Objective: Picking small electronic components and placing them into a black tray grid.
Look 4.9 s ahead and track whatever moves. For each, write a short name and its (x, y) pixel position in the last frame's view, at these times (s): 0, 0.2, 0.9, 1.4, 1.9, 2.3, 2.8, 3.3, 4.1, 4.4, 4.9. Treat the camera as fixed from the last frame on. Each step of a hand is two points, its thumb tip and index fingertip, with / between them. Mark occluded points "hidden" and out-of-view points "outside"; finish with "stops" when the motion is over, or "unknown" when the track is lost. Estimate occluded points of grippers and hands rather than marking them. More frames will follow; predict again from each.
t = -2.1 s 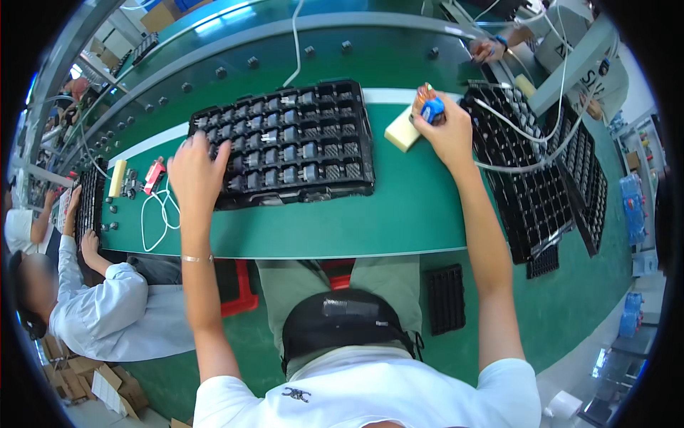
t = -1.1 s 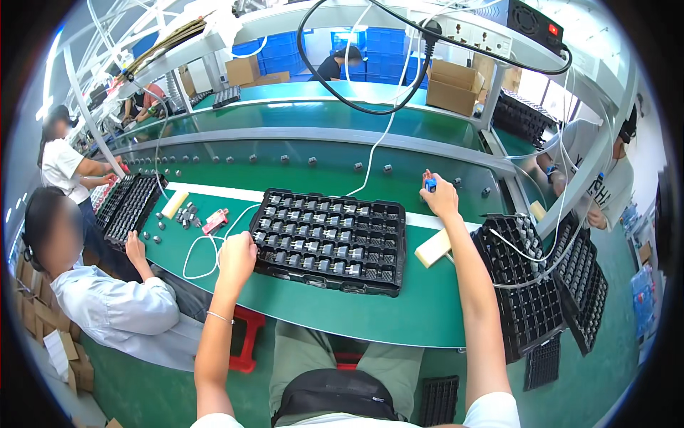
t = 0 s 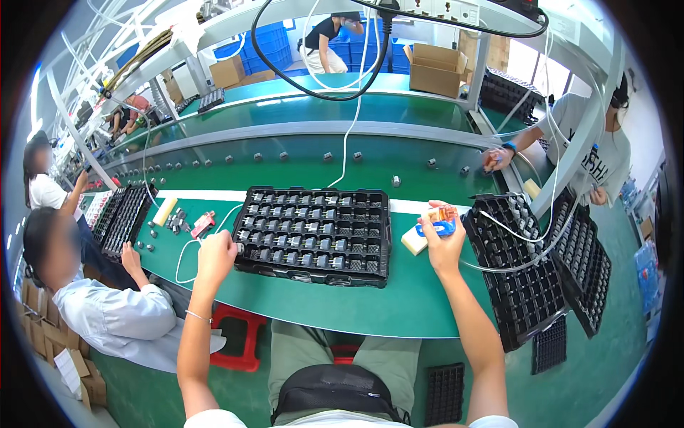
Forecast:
blue and orange handheld tester: (437, 223) (440, 221) (430, 227) (423, 226) (419, 231) (434, 228) (465, 221) (458, 217) (447, 224) (447, 224) (470, 211)
small gray plug component: (237, 247) (254, 223) (332, 227) (394, 229) (397, 235) (412, 232) hidden hidden hidden hidden hidden
left hand: (232, 243)/(226, 246) (245, 220)/(242, 227) (387, 217)/(394, 219) (395, 232)/(392, 226) (397, 239)/(390, 233) (411, 241)/(407, 229) (412, 235)/(413, 233) (403, 236)/(406, 239) (405, 240)/(407, 241) (407, 241)/(410, 242) (375, 380)/(365, 364)
right hand: (424, 219)/(431, 205) (428, 216)/(434, 202) (434, 215)/(422, 211) (424, 216)/(415, 219) (415, 224)/(410, 222) (437, 221)/(429, 216) (451, 217)/(463, 198) (446, 218)/(456, 209) (436, 225)/(446, 215) (436, 227)/(447, 218) (461, 204)/(465, 203)

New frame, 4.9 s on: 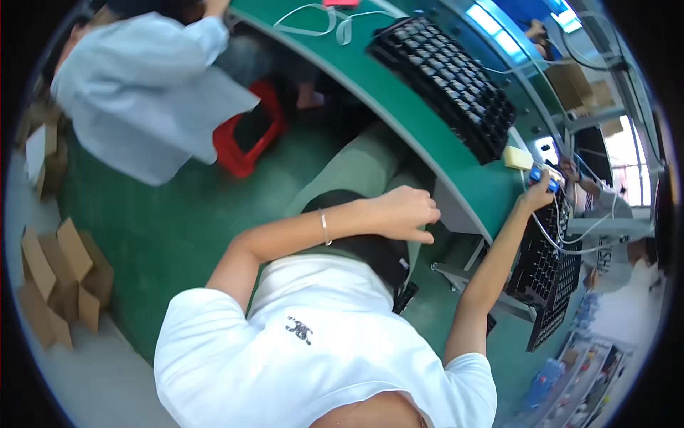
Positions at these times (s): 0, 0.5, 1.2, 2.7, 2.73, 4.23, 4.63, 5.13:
blue and orange handheld tester: (545, 178) (531, 193) (537, 194) (539, 194) (539, 194) (530, 202) (516, 199) (526, 160)
left hand: (429, 240)/(426, 220) (418, 250)/(411, 224) unknown
right hand: (545, 168)/(545, 170) (540, 190)/(535, 184) (547, 191)/(540, 179) (547, 195)/(540, 182) (547, 196)/(540, 182) (540, 203)/(534, 190) (526, 199)/(523, 190) (528, 152)/(525, 149)

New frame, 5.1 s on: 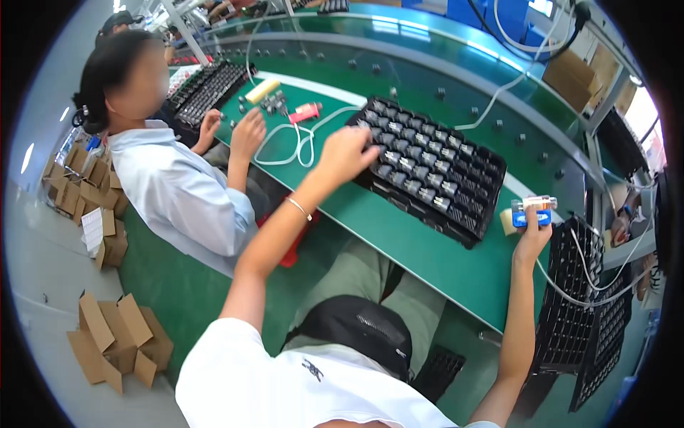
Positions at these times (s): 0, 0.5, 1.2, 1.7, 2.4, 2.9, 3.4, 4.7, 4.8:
blue and orange handheld tester: (532, 212) (527, 218) (521, 214) (524, 213) (541, 221) (548, 218) (535, 216) (536, 160) (538, 161)
small gray plug component: hidden hidden hidden (501, 184) (514, 192) (502, 189) (502, 195) (516, 194) (516, 194)
left hand: (376, 150)/(364, 145) (380, 135)/(363, 134) (382, 129)/(374, 124) (501, 175)/(503, 174) (507, 205)/(513, 194) (501, 180)/(508, 188) (501, 186)/(508, 194) (513, 192)/(514, 193) (514, 194)/(512, 190)
right hand: (531, 202)/(529, 198) (525, 212)/(525, 205) (521, 206)/(519, 204) (527, 208)/(524, 208) (543, 211)/(537, 203) (541, 210)/(549, 206) (525, 215)/(537, 212) (527, 161)/(540, 155) (530, 162)/(541, 157)

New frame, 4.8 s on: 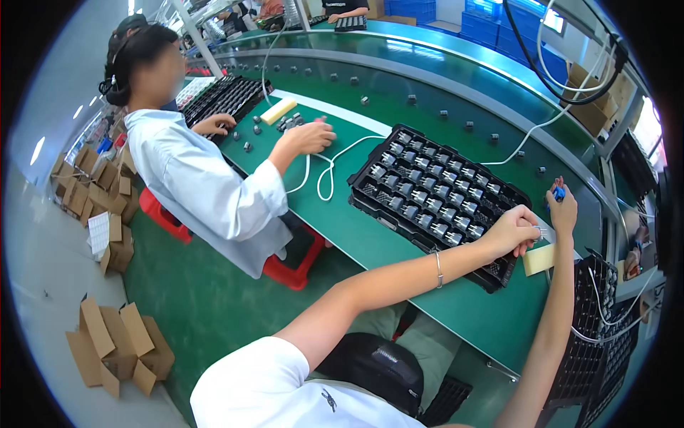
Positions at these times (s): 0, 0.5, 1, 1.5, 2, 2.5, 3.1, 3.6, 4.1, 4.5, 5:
blue and orange handheld tester: (558, 190) (550, 257) (550, 260) (562, 258) (561, 255) (561, 255) (558, 252) (558, 253) (561, 250) (559, 204) (560, 209)
small gray plug component: (540, 231) (536, 252) (540, 255) hidden hidden hidden hidden hidden hidden hidden hidden
small gray plug component: hidden hidden hidden hidden hidden hidden (369, 167) (379, 156) (436, 176) (477, 194) (521, 218)
left hand: (538, 232)/(536, 227) (532, 257)/(530, 247) (532, 256)/(528, 249) (539, 255)/(535, 246) (436, 193)/(413, 182) (363, 179)/(351, 172) (366, 162)/(358, 159) (381, 161)/(365, 157) (439, 160)/(434, 168) (515, 191)/(522, 202) (521, 223)/(514, 217)
right hand: (550, 192)/(561, 186) (553, 248)/(551, 240) (552, 250)/(547, 248) (562, 253)/(562, 246) (548, 254)/(560, 251) (551, 252)/(561, 250) (547, 251)/(559, 249) (549, 254)/(561, 251) (551, 251)/(565, 241) (551, 204)/(565, 196) (559, 206)/(563, 199)

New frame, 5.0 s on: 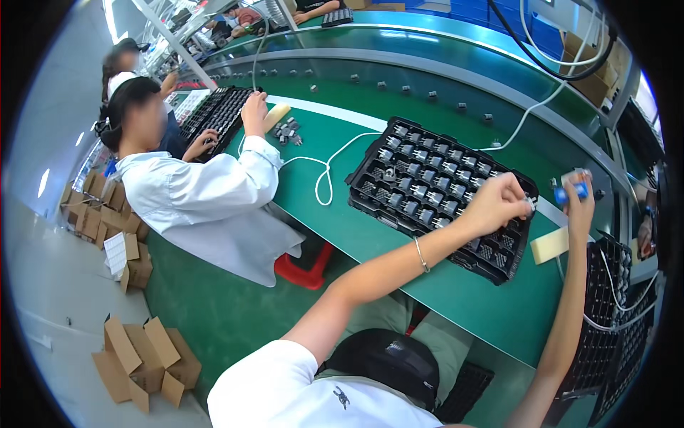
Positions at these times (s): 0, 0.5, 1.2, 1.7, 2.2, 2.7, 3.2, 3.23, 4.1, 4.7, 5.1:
blue and orange handheld tester: (572, 189) (557, 242) (555, 250) (553, 247) (579, 248) (571, 248) (566, 242) (567, 243) (570, 245) (573, 210) (560, 171)
small gray plug component: (530, 203) (542, 234) (544, 241) (542, 240) hidden hidden hidden hidden hidden hidden hidden
small gray plug component: hidden hidden hidden hidden hidden (374, 185) (390, 184) (391, 184) (421, 183) (457, 232) (461, 225)
left hand: (530, 209)/(522, 202) (536, 243)/(530, 231) (539, 254)/(532, 240) (536, 256)/(532, 238) (400, 195)/(394, 183) (388, 184)/(369, 184) (372, 178)/(364, 179) (372, 177)/(365, 178) (415, 182)/(423, 173) (454, 230)/(465, 225) (458, 218)/(474, 215)
right hand: (571, 186)/(575, 179) (555, 237)/(556, 222) (553, 248)/(553, 230) (552, 245)/(551, 228) (574, 240)/(582, 231) (561, 247)/(574, 240) (557, 242)/(571, 235) (557, 242)/(570, 235) (559, 245)/(572, 239) (561, 211)/(575, 201) (551, 174)/(561, 167)

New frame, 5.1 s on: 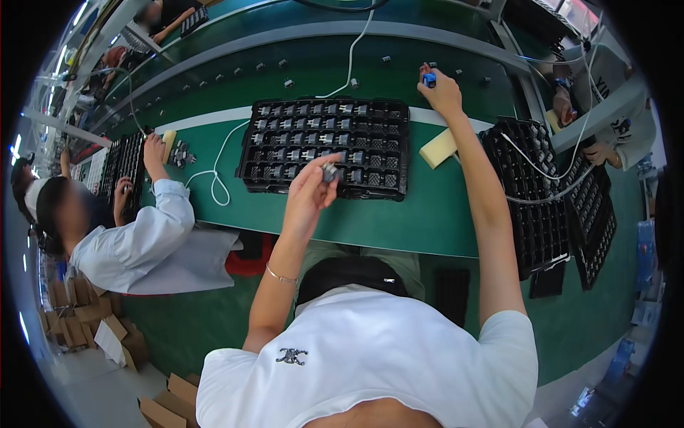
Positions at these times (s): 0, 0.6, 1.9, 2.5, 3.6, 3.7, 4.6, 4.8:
blue and orange handheld tester: (429, 78) (409, 153) (456, 137) stops
small gray plug component: (330, 171) (381, 162) hidden hidden hidden hidden hidden hidden
small gray plug component: hidden hidden (265, 175) (293, 164) (320, 173) stops
left hand: (324, 167)/(339, 157) (381, 169)/(374, 159) (279, 170)/(261, 178) (300, 168)/(289, 161) (326, 178)/(317, 169) stops
right hand: (419, 85)/(428, 74) (397, 151)/(394, 138) (446, 139)/(460, 130) (444, 139)/(459, 133) (446, 142)/(460, 138) (446, 142)/(460, 138) (441, 141)/(458, 143) (442, 141)/(458, 144)

